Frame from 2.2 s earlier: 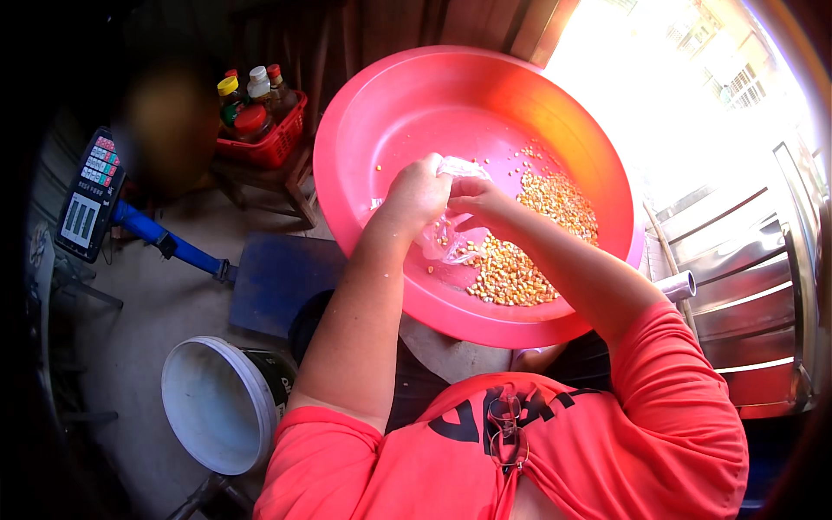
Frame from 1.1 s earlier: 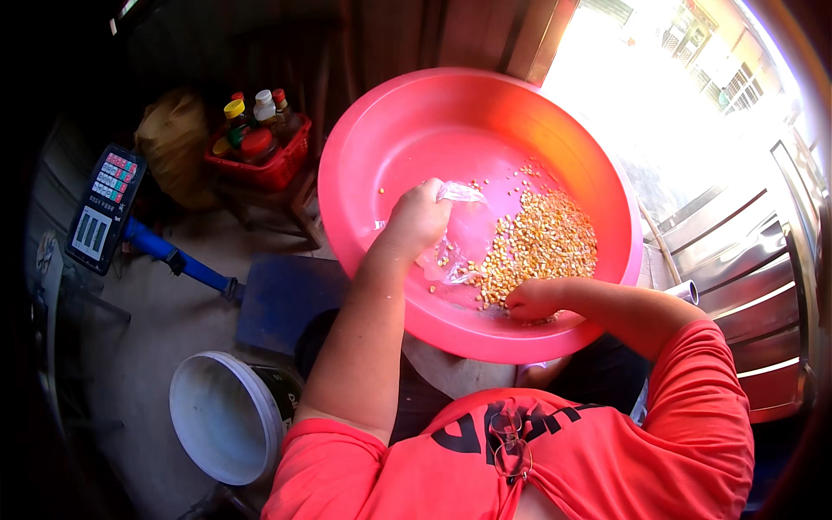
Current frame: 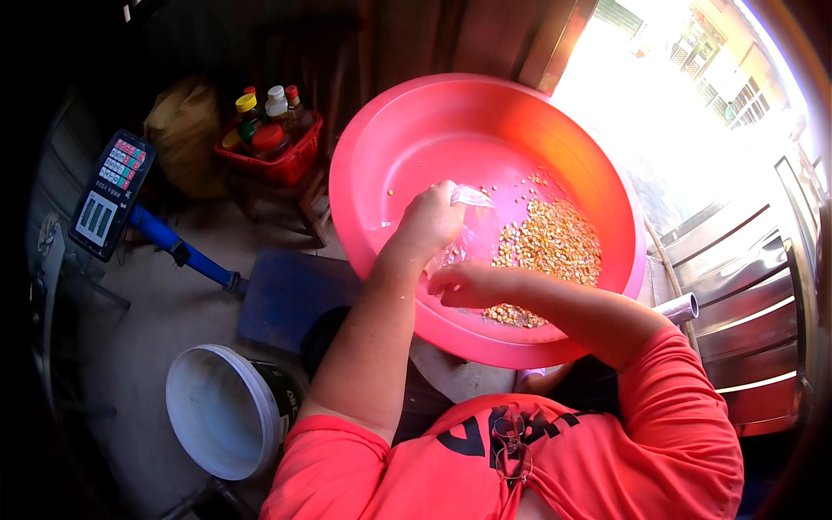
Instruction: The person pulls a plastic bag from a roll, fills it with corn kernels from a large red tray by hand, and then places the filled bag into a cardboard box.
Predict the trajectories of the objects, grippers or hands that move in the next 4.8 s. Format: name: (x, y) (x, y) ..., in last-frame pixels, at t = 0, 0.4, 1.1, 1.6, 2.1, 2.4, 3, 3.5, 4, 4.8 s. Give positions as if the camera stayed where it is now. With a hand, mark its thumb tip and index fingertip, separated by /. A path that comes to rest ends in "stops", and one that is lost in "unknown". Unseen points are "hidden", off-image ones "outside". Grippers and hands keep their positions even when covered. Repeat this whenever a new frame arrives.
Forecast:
clear plastic bag: (468, 234) (466, 239) (468, 238) (451, 246) (453, 254) (469, 245) (461, 243) (462, 243) (463, 243) (449, 257)
right hand: (444, 299)/(433, 293) (477, 324)/(469, 319) (512, 316)/(516, 318) (443, 222)/(443, 224) (461, 238)/(458, 241) (489, 284)/(480, 287) (477, 272)/(474, 269) (519, 325)/(517, 322) (516, 322)/(517, 321) (445, 207)/(441, 207)

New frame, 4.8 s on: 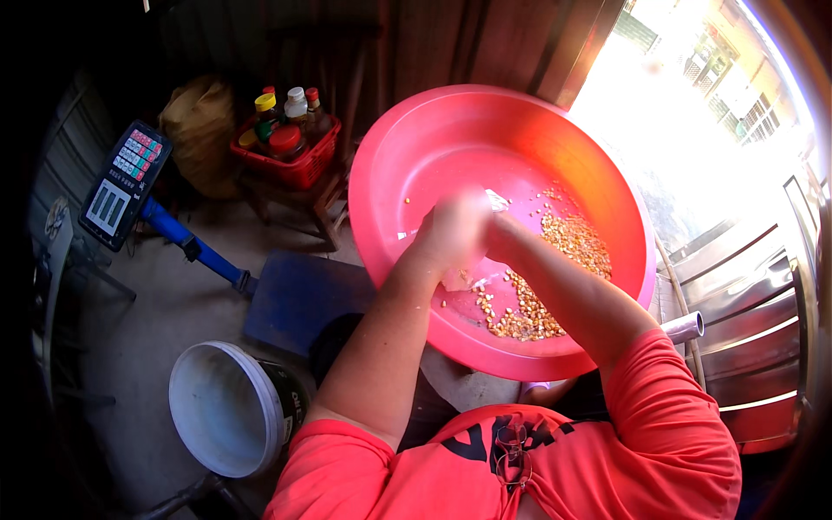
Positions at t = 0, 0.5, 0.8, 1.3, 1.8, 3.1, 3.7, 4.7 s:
clear plastic bag: (465, 268) (470, 258) (478, 251) (480, 252) (481, 250) (481, 249) (464, 226) (486, 243)
left hand: (486, 212)/(479, 212) (476, 211)/(471, 212) (474, 209)/(467, 213) (477, 211)/(470, 214) (477, 212)/(469, 216) (482, 205)/(482, 206) (412, 155)/(426, 160) (471, 195)/(476, 199)
right hand: (462, 218)/(458, 217) (492, 261)/(483, 258) (480, 326)/(471, 324) (543, 334)/(539, 333) (527, 313)/(533, 318) (511, 264)/(498, 241) (510, 178)/(498, 179) (538, 222)/(532, 216)

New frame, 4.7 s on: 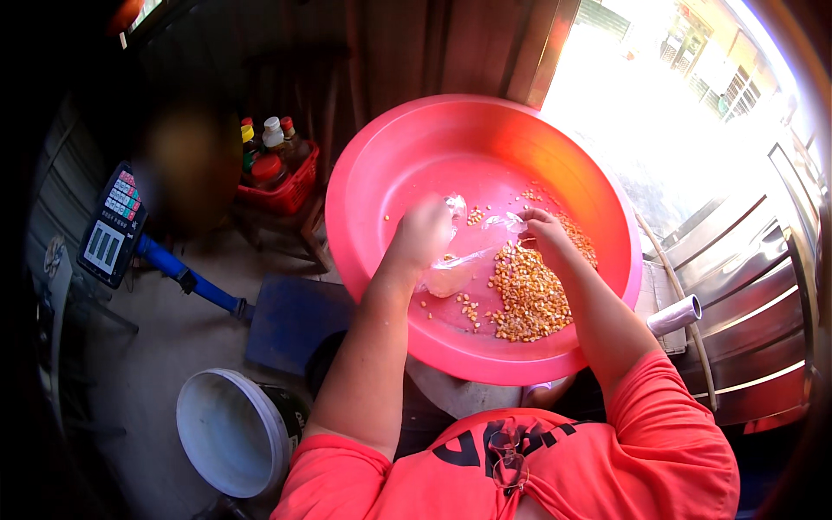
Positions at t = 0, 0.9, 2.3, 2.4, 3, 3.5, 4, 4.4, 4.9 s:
clear plastic bag: (465, 252) (459, 258) (454, 276) (457, 279) (449, 284) (444, 260) (467, 260) (462, 255) (460, 258)
left hand: (442, 208)/(449, 211) (453, 203)/(462, 209) (468, 206)/(462, 216) (471, 204)/(467, 217) (466, 205)/(477, 214) (415, 183)/(433, 192) (458, 209)/(475, 222) (451, 202)/(471, 212) (434, 192)/(452, 199)
right hand: (517, 226)/(511, 220) (516, 333)/(516, 330) (462, 252)/(472, 256) (453, 256)/(465, 258) (430, 243)/(429, 247) (497, 225)/(488, 223) (496, 216)/(494, 213) (465, 213)/(466, 209) (497, 293)/(491, 287)

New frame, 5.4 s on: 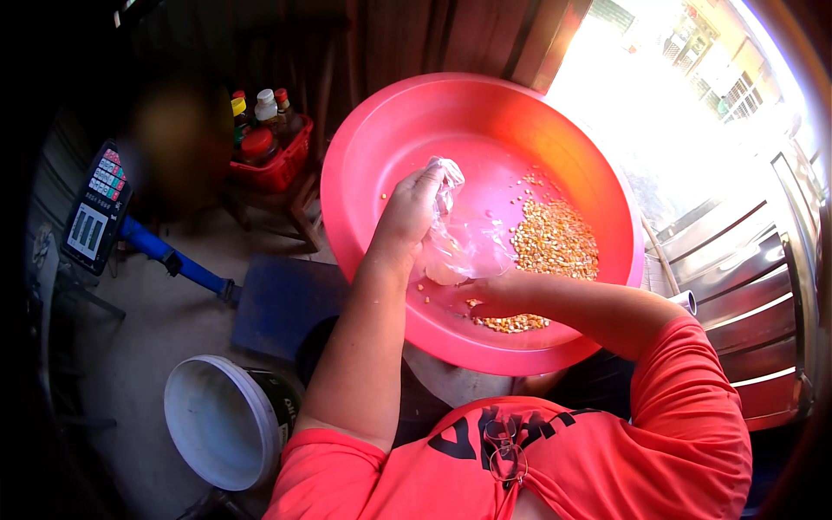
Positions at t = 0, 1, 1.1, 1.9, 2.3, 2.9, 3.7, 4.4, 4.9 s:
left hand: (436, 164)/(455, 176) (445, 167)/(461, 184) (444, 167)/(460, 184) (460, 174)/(475, 191) (442, 168)/(460, 177) (425, 160)/(442, 175) (446, 173)/(462, 183) (433, 167)/(452, 170) (414, 161)/(432, 164)
right hand: (476, 313)/(462, 308) (511, 285)/(517, 293) (507, 275)/(513, 284) (419, 220)/(423, 224) (470, 218)/(463, 217) (507, 332)/(508, 328) (475, 237)/(482, 244) (471, 245)/(467, 213) (532, 229)/(528, 226)

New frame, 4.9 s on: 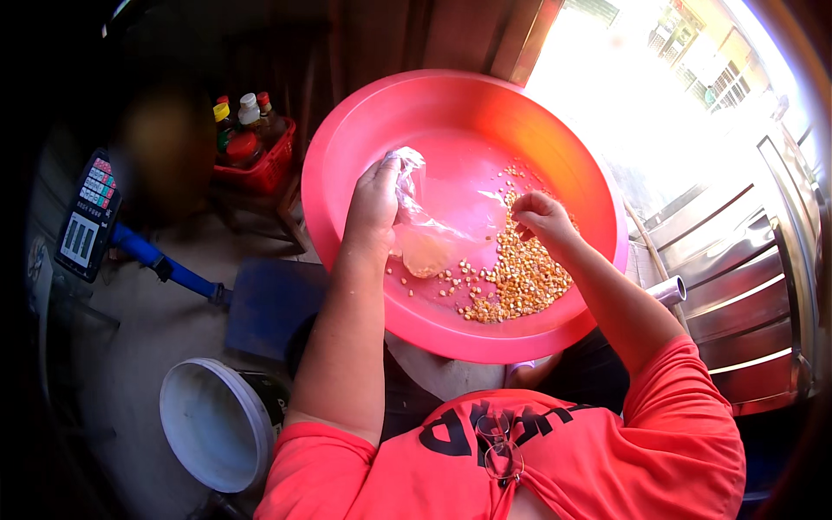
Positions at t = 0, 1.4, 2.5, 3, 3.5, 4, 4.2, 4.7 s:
clear plastic bag: (435, 229) (425, 241) (431, 235) (427, 235) (422, 244) (435, 229) (442, 215) (436, 201)
left hand: (392, 157)/(410, 159) (423, 167)/(440, 171) (411, 160)/(427, 163) (411, 159)/(430, 171) (419, 161)/(436, 168) (410, 156)/(429, 164) (386, 147)/(405, 150) (360, 143)/(376, 144)
right hand: (513, 220)/(509, 217) (441, 213)/(447, 222) (494, 304)/(483, 298) (506, 313)/(506, 315) (434, 203)/(427, 203) (487, 230)/(496, 227) (501, 188)/(510, 184) (502, 142)/(500, 137)

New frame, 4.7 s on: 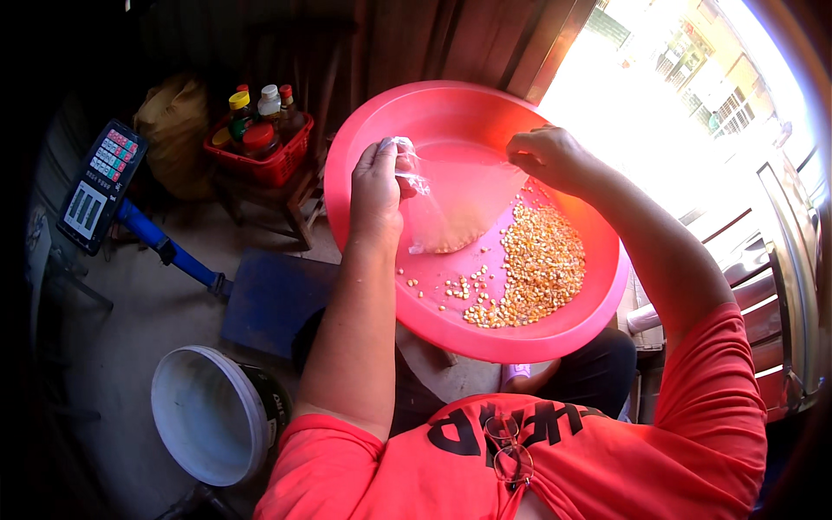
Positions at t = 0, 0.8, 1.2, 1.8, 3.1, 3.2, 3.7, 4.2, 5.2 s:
clear plastic bag: (455, 205) (451, 218) (459, 226) (500, 227) (238, 244) (242, 264) (270, 312) (288, 327) (288, 327)
left hand: (387, 142)/(402, 145) (392, 143)/(400, 155) (467, 173)/(479, 167) (499, 204)/(498, 207) (218, 70)/(225, 78) (225, 144)/(226, 148) (228, 264)/(233, 262) (376, 366)/(377, 359) (357, 407)/(356, 408)
right hand: (520, 154)/(518, 149) (532, 166)/(521, 155) (512, 178)/(506, 171) (559, 263)/(553, 254) (581, 306)/(578, 305) stops

